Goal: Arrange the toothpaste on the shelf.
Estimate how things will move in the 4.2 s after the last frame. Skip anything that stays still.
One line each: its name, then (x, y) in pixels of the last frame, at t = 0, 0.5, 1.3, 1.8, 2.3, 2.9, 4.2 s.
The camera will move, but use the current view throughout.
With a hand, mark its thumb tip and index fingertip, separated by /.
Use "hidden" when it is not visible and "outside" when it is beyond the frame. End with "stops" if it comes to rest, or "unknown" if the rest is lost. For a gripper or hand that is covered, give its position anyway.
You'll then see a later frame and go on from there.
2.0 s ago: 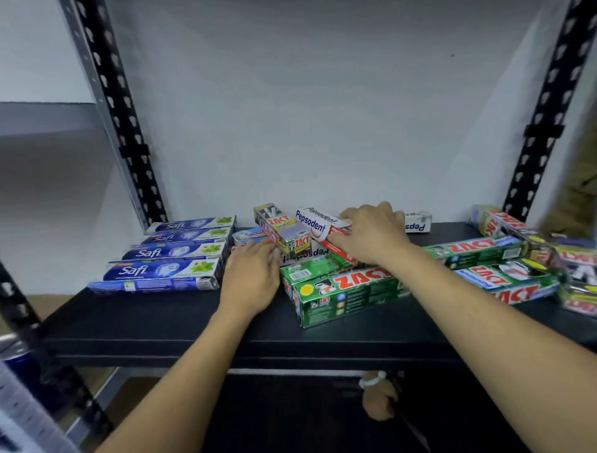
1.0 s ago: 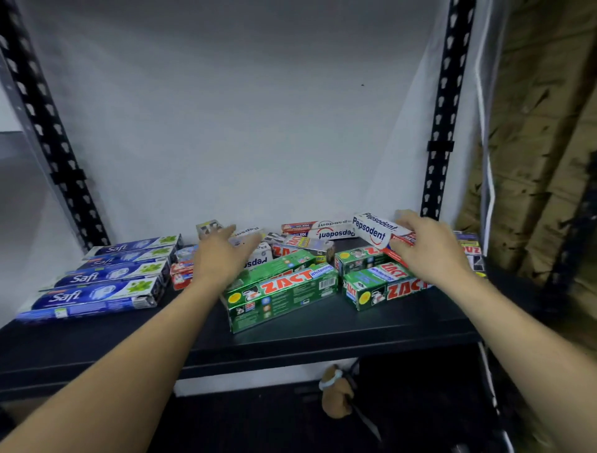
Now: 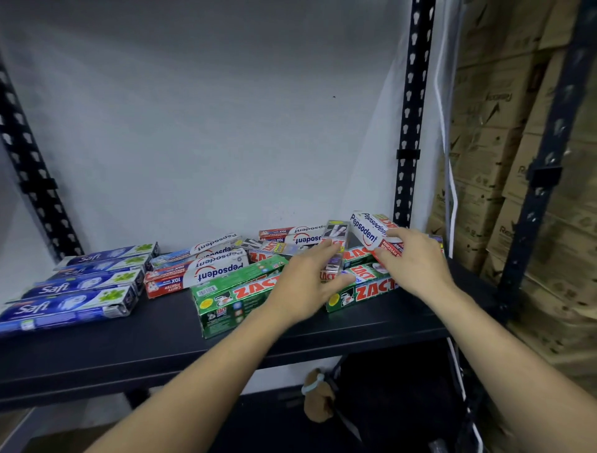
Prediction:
silver Zact Smokers toothpaste box: (333, 249) (321, 272) (334, 271) stops
silver Zact Smokers toothpaste box: (275, 249) (275, 249) (272, 251) (287, 251) (291, 251) (299, 252) hidden
left hand: (356, 276)/(341, 241) (222, 233)/(229, 232) (182, 278)/(188, 262) (183, 281)/(187, 266) (182, 275)/(184, 268) (177, 275)/(185, 274) (110, 287)/(106, 276)
right hand: (376, 246)/(388, 229) (303, 240)/(306, 224) (274, 250)/(271, 246) (295, 247)/(290, 244) (284, 250)/(277, 243) (284, 242)/(273, 244) (216, 256)/(219, 250)

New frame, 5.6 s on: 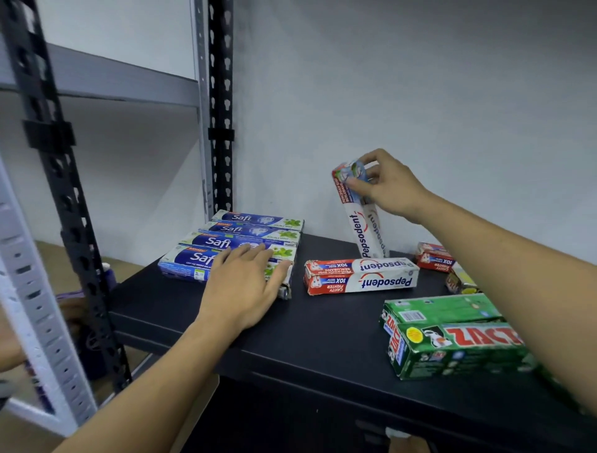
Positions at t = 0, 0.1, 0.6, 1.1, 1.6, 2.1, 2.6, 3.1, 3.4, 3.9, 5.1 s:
white, red and light blue Pepsodent toothpaste box: (361, 211) (360, 209) (368, 225) (366, 239) (358, 246) (350, 242) (348, 239) (350, 238) stops
right hand: (346, 180)/(357, 165) (356, 173)/(366, 151) (389, 193)/(409, 200) (393, 220)/(424, 240) (380, 247)/(382, 243) (368, 245)/(372, 241) (368, 245)/(368, 233) (378, 247)/(380, 231) (376, 246)/(379, 232) (376, 247)/(381, 235) (322, 286)/(310, 252)

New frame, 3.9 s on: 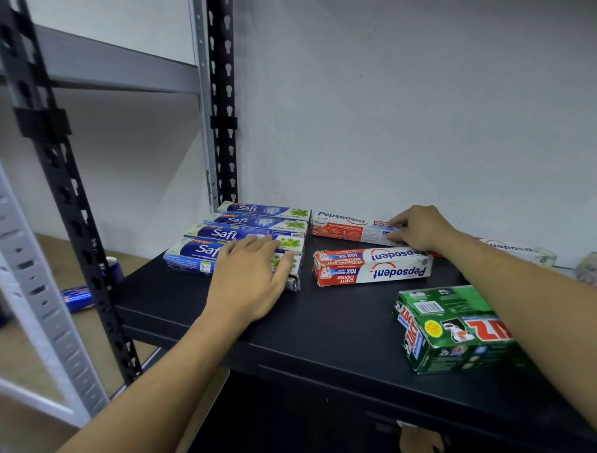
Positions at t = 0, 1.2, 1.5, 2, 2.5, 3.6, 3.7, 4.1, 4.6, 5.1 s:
white and red Pepsodent toothpaste box: (372, 266) (370, 268) (381, 238) (393, 224) (390, 259) (375, 255) (375, 255) (373, 250) (361, 243) (362, 243)
right hand: (387, 236)/(392, 223) (332, 277)/(319, 242) (345, 221)/(334, 184) (424, 184)/(434, 177) (428, 234)/(447, 245) (422, 249)/(408, 232) (422, 259)/(407, 239) (407, 263)/(406, 239) (393, 256)/(394, 233) (395, 258)/(400, 234)

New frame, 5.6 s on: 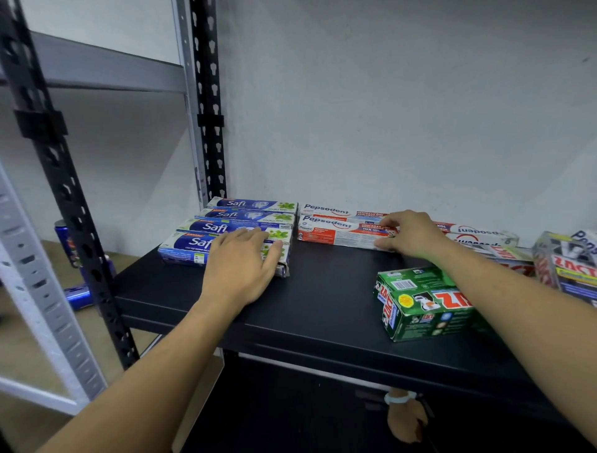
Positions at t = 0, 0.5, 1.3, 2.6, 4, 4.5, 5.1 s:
white and red Pepsodent toothpaste box: (585, 243) (585, 243) outside (485, 231) (350, 245) (351, 252) (351, 250)
left hand: (276, 241)/(266, 237) (277, 242)/(265, 237) (478, 294)/(457, 279) (305, 250)/(289, 237) (263, 252)/(255, 237) stops
right hand: (376, 244)/(381, 223) (382, 243)/(388, 224) outside (500, 236)/(481, 214) (375, 251)/(370, 233) (379, 260)/(374, 238) (382, 263)/(400, 241)

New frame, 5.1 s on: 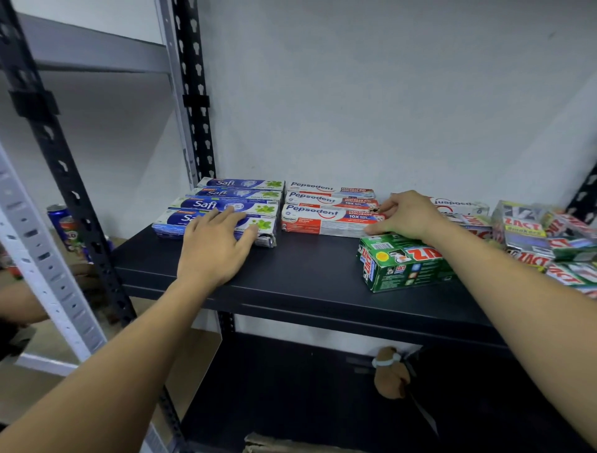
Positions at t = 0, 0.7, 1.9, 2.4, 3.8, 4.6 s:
white and red Pepsodent toothpaste box: (451, 206) (451, 206) (451, 206) (451, 206) (435, 189) (323, 243)
left hand: (252, 225)/(242, 212) (252, 224)/(244, 212) (424, 252)/(424, 242) (455, 217)/(441, 216) (420, 182)/(415, 161) (301, 258)/(289, 215)
right hand: (362, 232)/(379, 213) (363, 228)/(381, 217) (566, 262)/(560, 236) (568, 265)/outside (571, 262)/(580, 237) (432, 268)/(424, 247)

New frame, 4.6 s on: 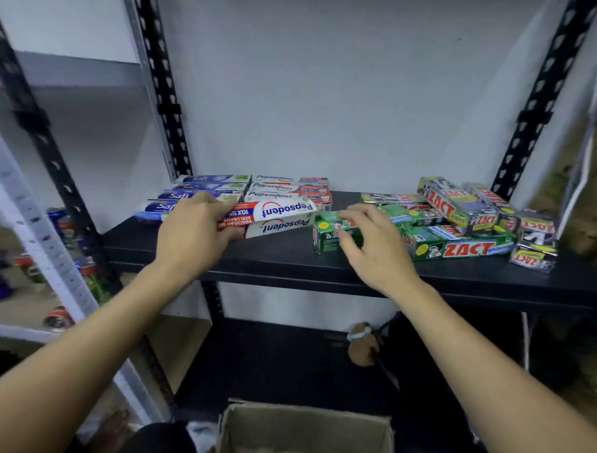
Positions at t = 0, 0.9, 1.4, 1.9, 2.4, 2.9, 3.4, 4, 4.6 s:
white and red Pepsodent toothpaste box: (264, 217) (280, 241) (281, 236) (278, 211) (286, 206) (288, 205) (289, 215) stops
left hand: (243, 227)/(234, 196) (262, 262)/(272, 244) (213, 206)/(201, 188) (215, 210)/(211, 200) (215, 210)/(212, 198) (277, 213)/(285, 199) (274, 217)/(275, 206) (271, 220)/(271, 207) (271, 216)/(271, 209)
right hand: (343, 230)/(340, 215) (284, 241)/(287, 243) (273, 264)/(289, 253) (300, 215)/(295, 192) (316, 205)/(315, 188) (333, 212)/(338, 213) (346, 209)/(346, 208) (330, 208)/(322, 216) (328, 209)/(318, 206)

